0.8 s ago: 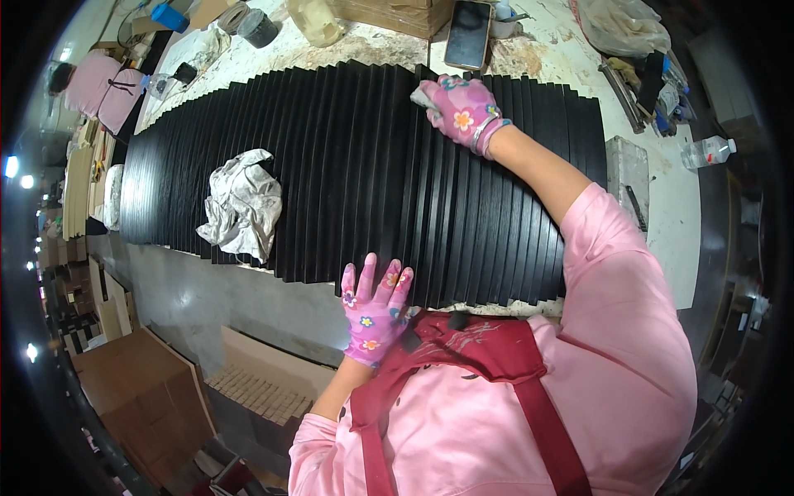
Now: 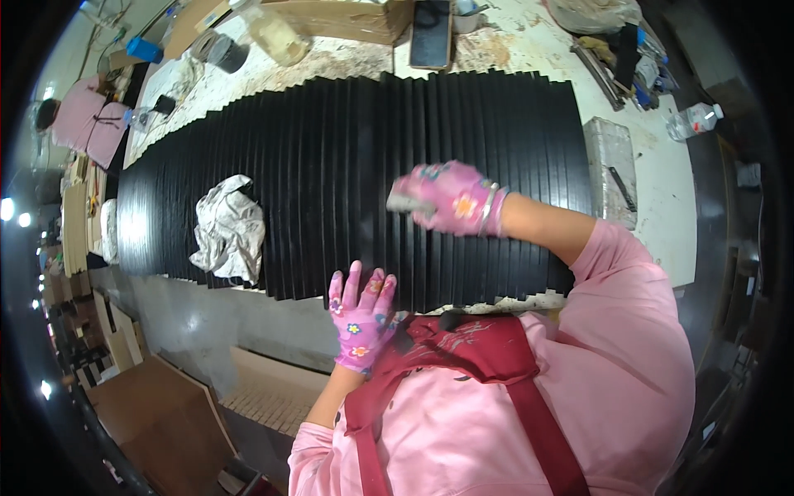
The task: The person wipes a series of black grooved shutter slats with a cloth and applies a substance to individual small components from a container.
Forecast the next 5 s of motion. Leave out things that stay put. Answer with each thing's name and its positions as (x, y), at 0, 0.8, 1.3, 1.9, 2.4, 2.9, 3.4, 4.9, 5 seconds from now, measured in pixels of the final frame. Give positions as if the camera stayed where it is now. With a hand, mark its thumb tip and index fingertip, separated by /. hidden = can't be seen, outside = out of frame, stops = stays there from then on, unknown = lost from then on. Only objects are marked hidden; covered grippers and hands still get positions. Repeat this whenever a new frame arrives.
crumpled white rag: (231, 231) (231, 231) (231, 231) (228, 210) (292, 134) (289, 137) stops
small gray sanding pad: (404, 200) (564, 81) (491, 77) (430, 92) (513, 86) (467, 118) (405, 181) (447, 233) (501, 155)
left hand: (399, 312)/(392, 279) (367, 278)/(370, 233) (278, 172)/(278, 127) (227, 210)/(204, 183) (286, 129)/(275, 96) (292, 130)/(276, 99) (294, 128)/(277, 98) (281, 130)/(267, 100) (284, 126)/(270, 97)
right hand: (420, 192)/(415, 172) (550, 88)/(557, 77) (494, 94)/(498, 81) (444, 108)/(443, 103) (489, 105)/(487, 83) (466, 140)/(470, 123) (414, 199)/(415, 170) (468, 244)/(459, 220) (495, 192)/(495, 169)

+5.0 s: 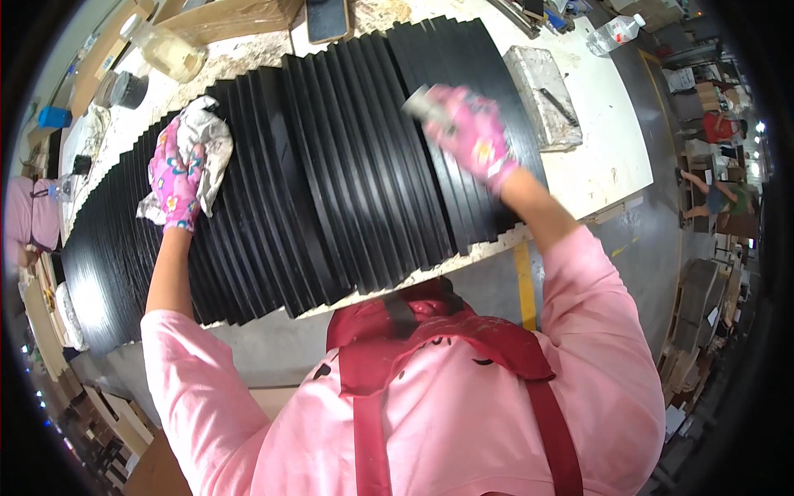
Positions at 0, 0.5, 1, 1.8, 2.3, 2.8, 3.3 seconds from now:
crumpled white rag: (200, 156) (210, 149) (206, 151) (196, 155) (201, 159) (166, 198) (166, 198)
small gray sanding pad: (422, 104) (385, 168) (370, 280) (403, 169) (373, 142) (393, 169) (393, 169)
left hand: (197, 145)/(176, 120) (205, 134)/(183, 110) (208, 133)/(185, 109) (199, 132)/(187, 109) (191, 146)/(172, 116) (179, 283)/(183, 283) (335, 380)/(330, 365)
right hand: (426, 142)/(419, 119) (386, 191)/(389, 162) (382, 287)/(378, 259) (418, 192)/(429, 172) (363, 171)/(375, 139) (331, 275)/(342, 268) (340, 353)/(346, 346)

